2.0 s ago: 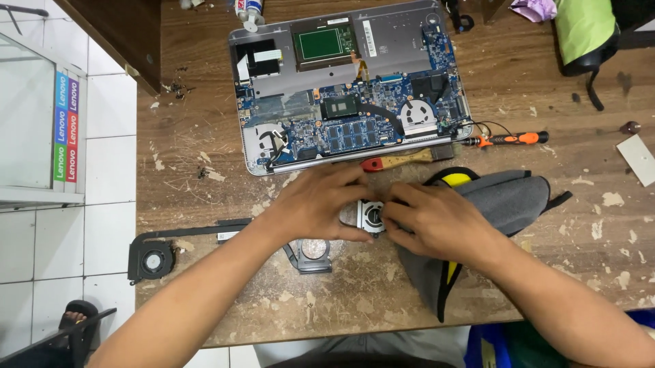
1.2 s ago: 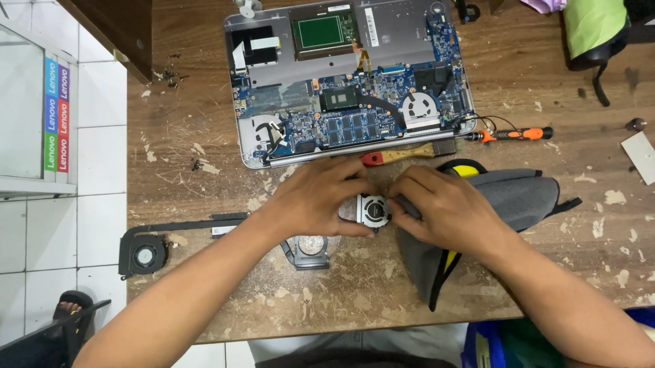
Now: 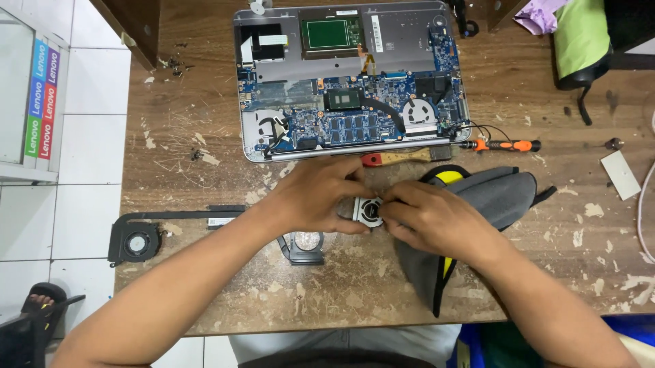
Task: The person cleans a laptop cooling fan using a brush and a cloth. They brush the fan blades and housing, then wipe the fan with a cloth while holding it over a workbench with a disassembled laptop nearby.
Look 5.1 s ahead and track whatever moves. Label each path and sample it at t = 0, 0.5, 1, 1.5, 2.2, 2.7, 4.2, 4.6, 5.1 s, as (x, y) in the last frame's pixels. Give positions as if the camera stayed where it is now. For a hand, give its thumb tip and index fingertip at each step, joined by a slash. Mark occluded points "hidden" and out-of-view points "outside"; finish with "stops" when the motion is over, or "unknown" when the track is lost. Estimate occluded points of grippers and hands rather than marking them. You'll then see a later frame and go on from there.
wooden brush with red tip: (406, 156) (406, 156) (406, 156) (406, 156) (406, 156) (406, 156) (406, 156) (403, 171) (423, 176)
gray and yellow cloth: (466, 217) (463, 216) (459, 218) (453, 219) (455, 217) (461, 215) (484, 219) (496, 215) (496, 215)
left hand: (363, 237)/(365, 200) (363, 234)/(369, 200) (366, 233)/(362, 204) (367, 233)/(365, 202) (366, 233)/(369, 201) (366, 233)/(363, 201) (368, 232)/(377, 195) (371, 235)/(372, 189) (372, 196)/(359, 168)
right hand: (384, 216)/(387, 217) (382, 223)/(386, 221) (387, 208)/(377, 201) (389, 209)/(382, 207) (387, 212)/(384, 215) (389, 216)/(385, 215) (406, 188)/(428, 181) (421, 177)/(429, 166) (412, 181)/(423, 166)

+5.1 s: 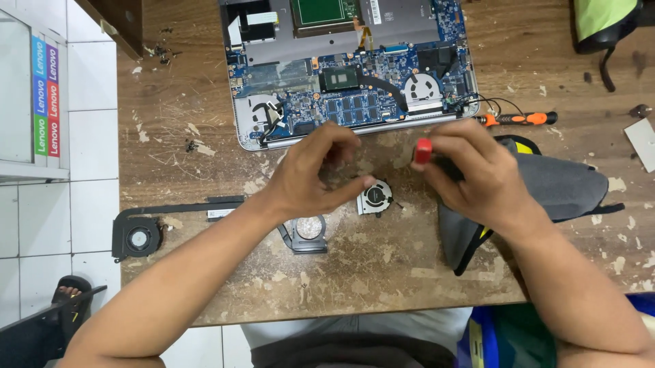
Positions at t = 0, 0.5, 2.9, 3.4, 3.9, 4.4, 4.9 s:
wooden brush with red tip: (426, 156) (389, 173) (328, 123) (316, 118) (317, 113) (338, 122) (356, 113)
left hand: (372, 180)/(357, 151) (379, 177)/(386, 156) (342, 122)/(348, 118) (334, 118)/(336, 122) (338, 117)/(339, 119) (345, 131)/(346, 108) (345, 134)/(331, 101)
right hand: (414, 163)/(426, 145) (381, 176)/(378, 160) unknown

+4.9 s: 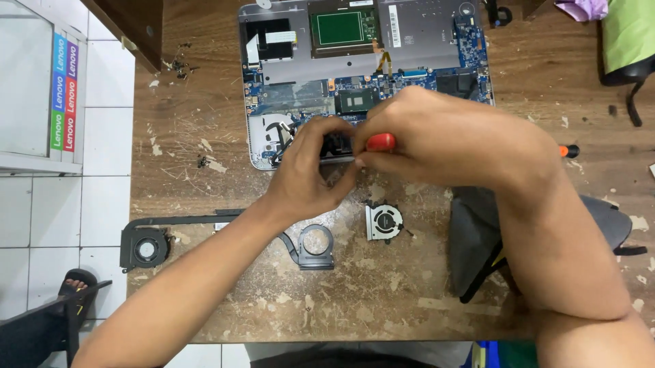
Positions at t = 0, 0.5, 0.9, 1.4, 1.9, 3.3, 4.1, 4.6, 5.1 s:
small silver laptop cooling fan: (384, 221) (384, 221) (384, 221) (384, 221) (384, 221) (384, 221) (384, 229) (386, 245) (386, 245)
wooden brush with red tip: (372, 144) (393, 130) (408, 127) (432, 122) (418, 123) (433, 184) (418, 190) (438, 193) (434, 191)
left hand: (360, 163)/(348, 130) (333, 157)/(345, 137) (325, 156)/(341, 132) (328, 157)/(347, 141) (334, 158)/(353, 151) (392, 233)/(377, 210) (386, 253)/(372, 202) (354, 189)/(357, 179) (371, 208)/(364, 173)
right hand: (368, 155)/(378, 166) (379, 153)/(379, 149) (396, 142)/(434, 153) (421, 139)/(480, 130) (401, 144)/(408, 157) (405, 195)/(464, 203) (406, 203)/(425, 198) (443, 211)/(458, 203) (436, 209)/(449, 192)

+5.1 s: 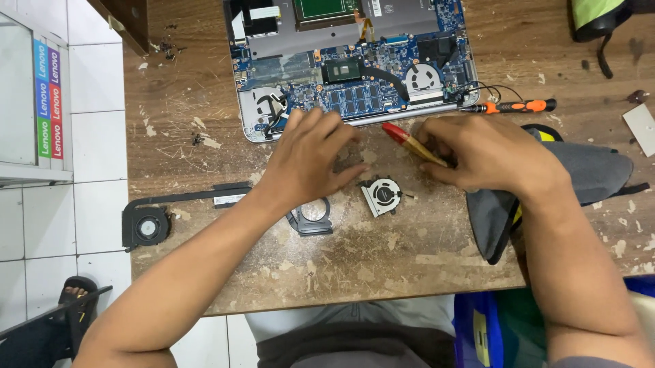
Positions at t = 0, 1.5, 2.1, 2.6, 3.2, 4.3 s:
wooden brush with red tip: (424, 152) (418, 140) (409, 133) (438, 125) stops
gray and yellow cloth: (542, 179) (542, 179) (542, 179) (524, 181) (532, 184) (490, 202)
left hand: (365, 173)/(356, 138) (347, 156)/(356, 131) (335, 148)/(348, 132) (345, 146)/(349, 130) (349, 143)/(350, 132) (379, 222)/(385, 179)
right hand: (427, 169)/(438, 152) (417, 150)/(408, 129) (415, 141)/(402, 122) (452, 139)/(464, 124) (490, 161)/(499, 127) (426, 185)/(423, 174)

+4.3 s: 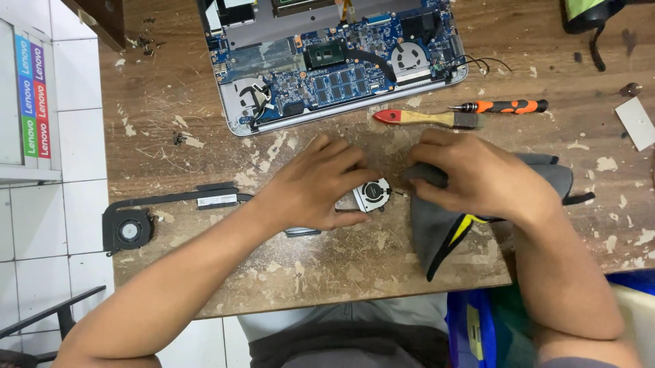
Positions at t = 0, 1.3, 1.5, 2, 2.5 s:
gray and yellow cloth: (479, 202) (466, 204) stops
left hand: (368, 222)/(374, 178) (363, 218)/(356, 194) (361, 218)/(358, 195) (362, 215)/(359, 194) (371, 226)/(348, 202)
right hand: (416, 184)/(412, 173) (389, 197)/(377, 186) (387, 193)/(381, 178) (388, 199)/(374, 188) (379, 194)/(377, 138)

